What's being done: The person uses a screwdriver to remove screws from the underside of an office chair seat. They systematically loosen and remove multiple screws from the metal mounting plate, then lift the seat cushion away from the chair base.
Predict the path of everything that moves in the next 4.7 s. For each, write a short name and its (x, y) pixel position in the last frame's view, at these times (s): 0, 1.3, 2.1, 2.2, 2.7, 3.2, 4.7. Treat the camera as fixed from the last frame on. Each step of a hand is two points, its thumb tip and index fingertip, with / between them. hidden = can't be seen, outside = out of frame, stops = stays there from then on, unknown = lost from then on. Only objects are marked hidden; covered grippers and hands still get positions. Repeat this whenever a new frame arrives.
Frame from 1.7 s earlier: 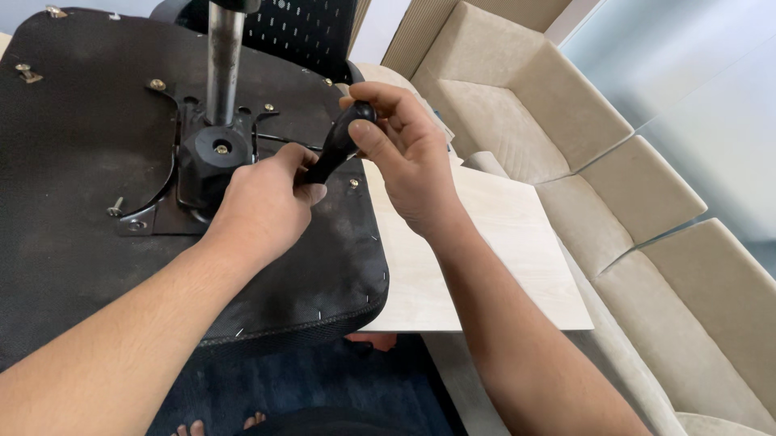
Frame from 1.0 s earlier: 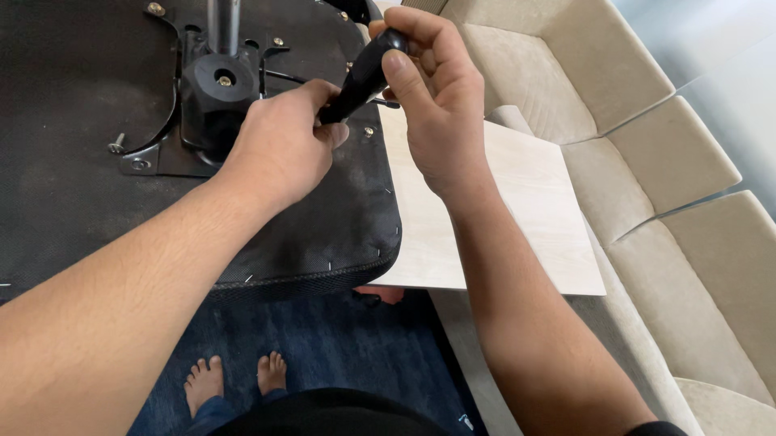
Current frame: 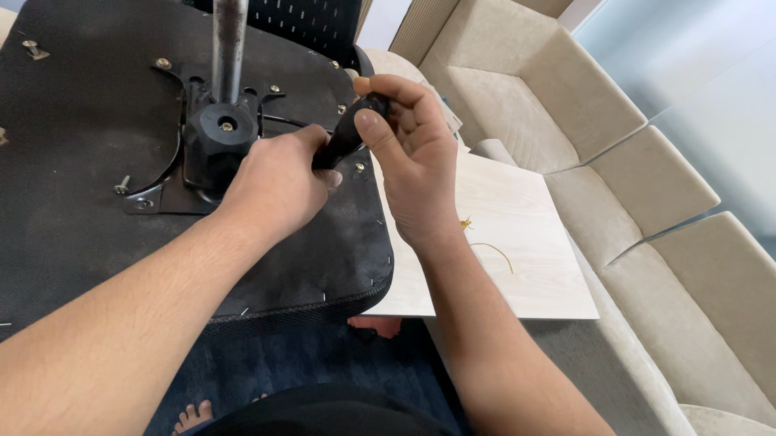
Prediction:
black-handled screwdriver: (336, 148) (311, 153) (381, 167) (389, 167) (384, 165) (383, 169) (342, 289)
left hand: (338, 179)/(326, 156) (315, 196)/(292, 162) (294, 205)/(276, 200) (296, 201)/(274, 201) (290, 204)/(278, 193) (283, 202)/(270, 198) (201, 401)/(198, 388)
right hand: (362, 118)/(367, 84) (320, 137)/(314, 98) (422, 144)/(424, 116) (434, 142)/(437, 115) (430, 139)/(435, 110) (437, 128)/(440, 102) (313, 335)/(340, 243)

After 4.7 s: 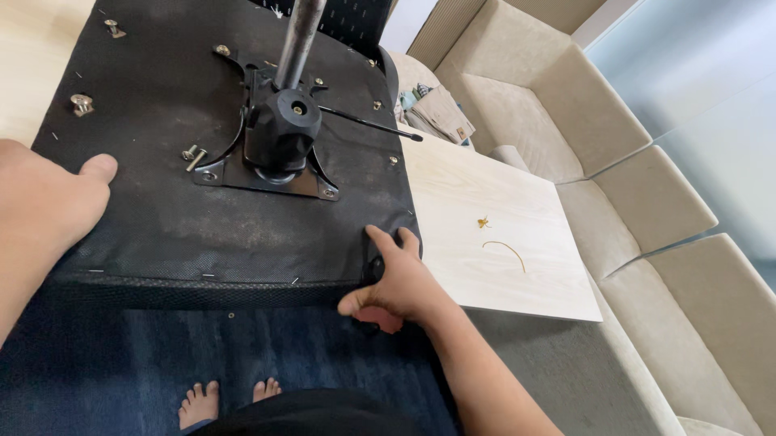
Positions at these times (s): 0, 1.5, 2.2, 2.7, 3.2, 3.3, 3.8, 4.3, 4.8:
black-handled screwdriver: (377, 268) (435, 288) (419, 367) (431, 345) (438, 297) (438, 297) (436, 297) (421, 246) (382, 205)
black office chair seat with metal mount: (240, 136) (246, 134) (265, 138) (260, 144) (235, 130) (234, 131) (229, 135) (239, 138) (239, 138)
left hand: (220, 378)/(217, 366) (255, 247)/(196, 280) (129, 150)/(58, 134) (93, 190)/(83, 166) (72, 219)/(64, 218) (63, 215)/(56, 219) (57, 203)/(44, 217) (171, 209)/(165, 174) (305, 250)/(304, 241)
right hand: (350, 307)/(375, 226) (411, 238)/(423, 208) (393, 287)/(416, 273) (400, 274)/(415, 257) (405, 242)/(418, 225) (405, 240)/(415, 224) (411, 238)/(416, 231) (425, 195)/(428, 169) (399, 151)/(418, 137)

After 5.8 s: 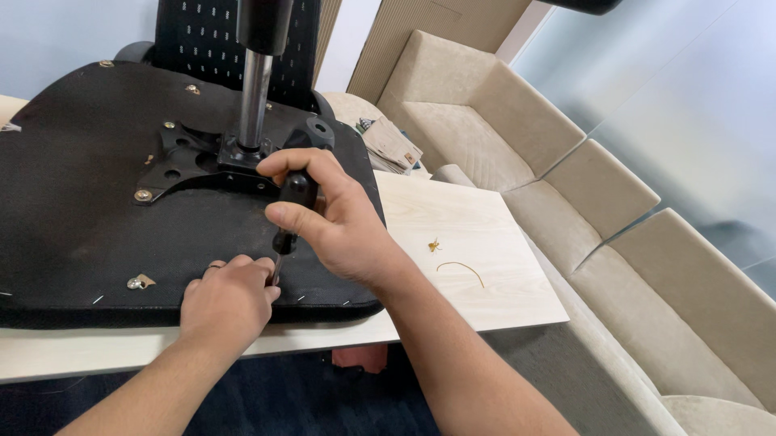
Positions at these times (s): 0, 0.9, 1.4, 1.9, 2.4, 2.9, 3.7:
black-handled screwdriver: (289, 224) (309, 212) (298, 214) (300, 204) (301, 212) (300, 212) (307, 210)
left hand: (276, 289)/(265, 289) (310, 239)/(302, 222) (309, 236)/(296, 208) (315, 228)/(302, 202) (322, 229)/(308, 206) (320, 236)/(305, 213) (310, 242)/(300, 223)
right hand: (272, 213)/(269, 174) (325, 186)/(327, 159) (320, 194)/(310, 165) (321, 184)/(309, 159) (322, 187)/(317, 164) (313, 188)/(312, 158) (334, 188)/(319, 155)

